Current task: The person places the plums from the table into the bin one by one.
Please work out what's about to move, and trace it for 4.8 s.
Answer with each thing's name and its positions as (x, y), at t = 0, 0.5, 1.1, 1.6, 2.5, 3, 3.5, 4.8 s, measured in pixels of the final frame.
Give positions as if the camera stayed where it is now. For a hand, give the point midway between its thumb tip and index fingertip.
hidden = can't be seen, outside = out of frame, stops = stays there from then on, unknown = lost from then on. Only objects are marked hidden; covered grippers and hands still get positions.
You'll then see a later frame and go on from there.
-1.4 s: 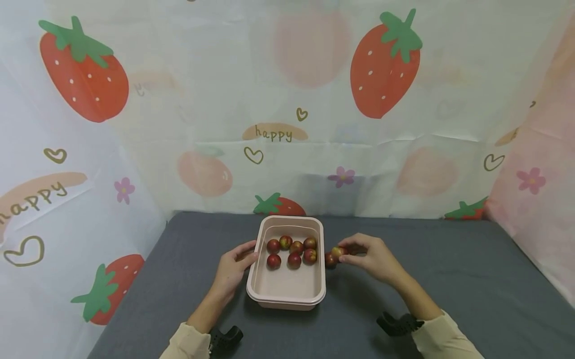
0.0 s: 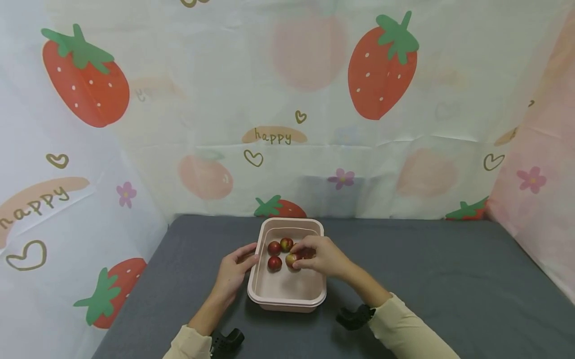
red-yellow plum: (292, 260) (280, 271) (273, 277) stops
right hand: (288, 254) (276, 263) (270, 269) (267, 270) (268, 255) (313, 235) (325, 252) (321, 255)

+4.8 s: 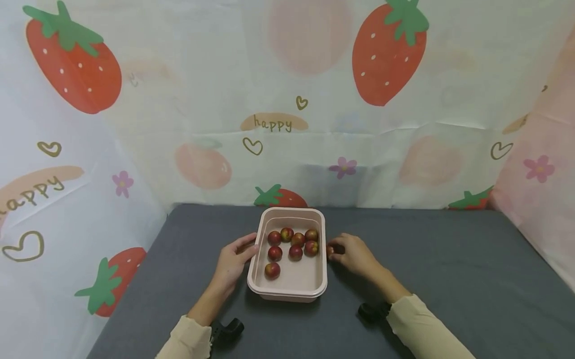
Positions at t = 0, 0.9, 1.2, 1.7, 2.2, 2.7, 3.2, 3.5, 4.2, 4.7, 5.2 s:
red plum: (331, 252) (340, 250) (342, 247) (341, 244) (339, 242) (335, 239) (328, 239) (324, 240) (311, 246) (301, 251) (293, 255)
right hand: (322, 246) (332, 243) (333, 241) (333, 238) (330, 236) (326, 234) (320, 234) (317, 235) (303, 240) (296, 245) (288, 249)

